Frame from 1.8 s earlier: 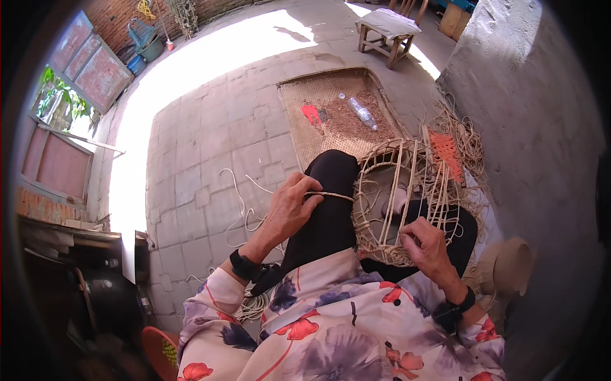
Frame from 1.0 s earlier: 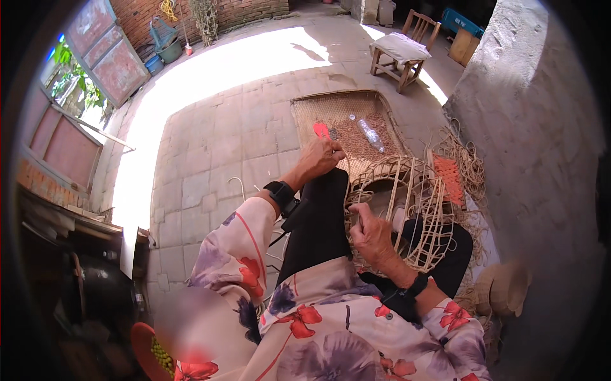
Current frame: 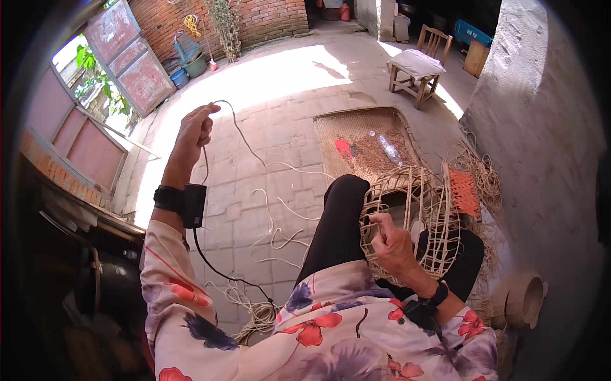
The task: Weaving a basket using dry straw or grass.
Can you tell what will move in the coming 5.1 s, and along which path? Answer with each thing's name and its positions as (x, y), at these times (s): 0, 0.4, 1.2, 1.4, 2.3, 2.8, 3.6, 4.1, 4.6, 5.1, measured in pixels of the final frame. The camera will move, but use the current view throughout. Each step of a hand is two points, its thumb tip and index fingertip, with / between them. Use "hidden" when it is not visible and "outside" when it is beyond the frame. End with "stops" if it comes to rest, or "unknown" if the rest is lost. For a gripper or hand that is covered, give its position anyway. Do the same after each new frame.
twisted straw cord: (237, 126) (346, 175) (313, 212) (314, 230) (328, 210) (331, 205) (338, 207) (299, 212) stops
twisted straw cord: (284, 242) (284, 242) (284, 242) (284, 242) (284, 242) (284, 242) (274, 222) (183, 167) (298, 231) (347, 233)
left hand: (210, 105)/(219, 110) (303, 164)/(305, 168) (166, 226)/(169, 229) (174, 244)/(174, 248) (256, 269)/(255, 267) (305, 291)/(304, 284) (283, 234)/(283, 232) (181, 186)/(181, 184) (301, 244)/(300, 228) (377, 274)/(381, 266)
right hand: (378, 237)/(373, 218) (361, 197)/(356, 202) (476, 188)/(473, 195) (477, 188)/(476, 195) (369, 200)/(363, 208) (389, 185)/(383, 191) (389, 186)/(385, 198) (383, 190)/(373, 194) (356, 242)/(357, 240) (389, 260)/(393, 269)

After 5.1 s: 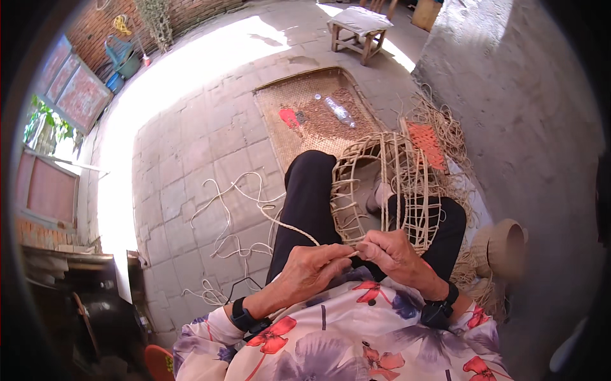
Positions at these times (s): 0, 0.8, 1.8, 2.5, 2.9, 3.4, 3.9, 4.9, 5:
round open-weave basket frame: (387, 193) (368, 194) (388, 190) (375, 190) (373, 187) (381, 188) stops
twisted straw cord: (301, 231) (338, 235) (154, 141) (295, 239) (284, 247) (288, 245) (292, 255) (290, 262) (290, 262)
left hand: (347, 263)/(350, 253) (356, 230)/(357, 227) (70, 90)/(72, 78) (345, 240)/(347, 233) (349, 240)/(348, 235) (332, 251)/(327, 252) (348, 245)/(348, 248) (357, 246)/(362, 242) (357, 246)/(364, 241)
right hand: (358, 246)/(364, 253) (433, 199)/(439, 183) (445, 201)/(450, 183) (439, 193)/(442, 184) (442, 188)/(444, 179) (446, 202)/(449, 193) (374, 246)/(373, 239) (376, 229)/(371, 227) (380, 230)/(374, 227)

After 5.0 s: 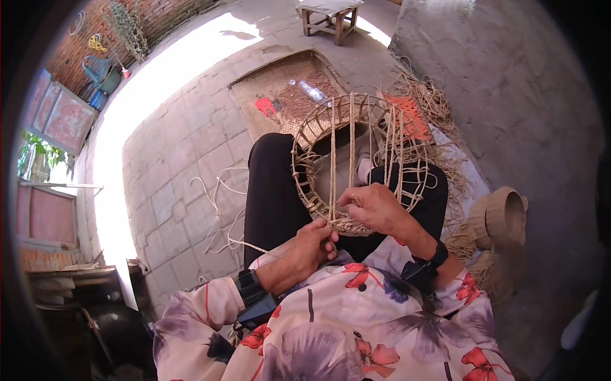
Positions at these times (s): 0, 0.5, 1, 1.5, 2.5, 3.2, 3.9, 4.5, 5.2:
twisted straw cord: (256, 248) (256, 247) (298, 208) (258, 224) (266, 222) (256, 223) stops
left hand: (330, 225)/(338, 220) (331, 228)/(338, 223) (291, 209)/(297, 196) (342, 209)/(345, 203) (351, 208)/(348, 204) (328, 192)/(328, 196) (336, 199)/(337, 201) (339, 203)/(341, 202) (341, 207)/(336, 201)
right hand: (351, 207)/(345, 203) (342, 212)/(341, 210) (347, 214)/(351, 213) (355, 209)/(358, 207) (360, 203)/(362, 206) (357, 203)/(357, 197) (349, 207)/(344, 202) (345, 209)/(348, 207) (348, 196)/(353, 198)

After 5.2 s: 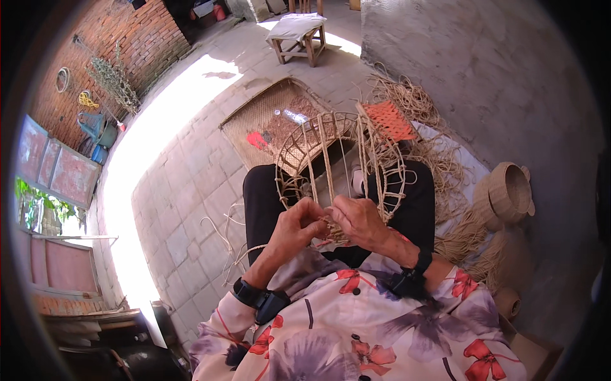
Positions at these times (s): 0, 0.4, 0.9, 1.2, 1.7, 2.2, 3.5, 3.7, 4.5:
twisted straw cord: (254, 249) (254, 247) (320, 222) (324, 222) (254, 248) (254, 247) (257, 247) (258, 246) (262, 246)
right hand: (332, 210)/(337, 211) (327, 210)/(335, 204) (333, 222)/(329, 219) (333, 224)/(330, 221) (332, 219)/(334, 219) (335, 225)/(336, 222) (336, 222)/(333, 219) (336, 222)/(335, 219) (337, 210)/(340, 207)

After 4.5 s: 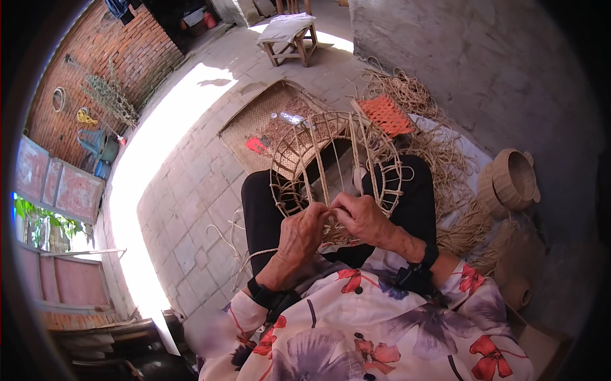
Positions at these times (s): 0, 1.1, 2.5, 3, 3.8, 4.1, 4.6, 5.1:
twisted straw cord: (262, 251) (255, 254) (290, 248) (275, 241) (325, 207) (304, 213) (280, 203) (276, 205)
left hand: (325, 215)/(322, 212) (316, 241)/(309, 229) (258, 264)/(257, 261) (254, 242)/(252, 240) (312, 201)/(309, 197) (294, 223)/(291, 215) (313, 243)/(321, 235) (315, 239)/(321, 233)
right hand: (334, 211)/(337, 208) (337, 218)/(340, 218) (364, 216)/(357, 208) (360, 242)/(354, 227) (323, 228)/(325, 223) (328, 221)/(335, 217) (330, 202)/(334, 203) (321, 198)/(331, 193)

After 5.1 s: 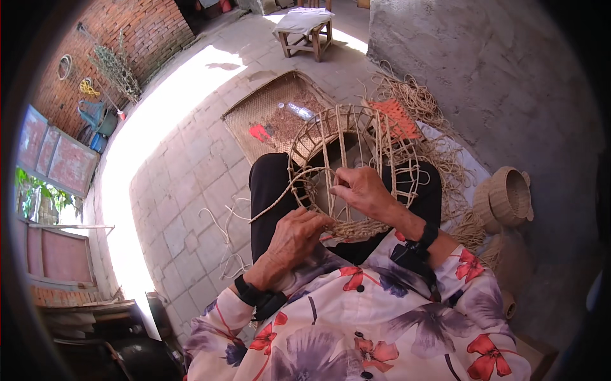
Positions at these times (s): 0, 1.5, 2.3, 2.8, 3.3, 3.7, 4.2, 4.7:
twisted straw cord: (286, 191) (272, 199) (270, 184) (270, 183) (225, 238) (208, 247) (287, 190) (295, 198)
left hand: (323, 231)/(330, 224) (312, 241)/(316, 215) (326, 240)/(324, 235) (319, 239)/(325, 234) (157, 212)/(156, 207) (105, 251)/(101, 247) (229, 221)/(227, 214) (333, 226)/(331, 223)
right hand: (333, 190)/(343, 186) (340, 231)/(332, 226) (343, 233)/(333, 218) (335, 235)/(328, 225) (319, 259)/(321, 254) (327, 247)/(327, 248) (361, 202)/(368, 204) (364, 202)/(371, 204)

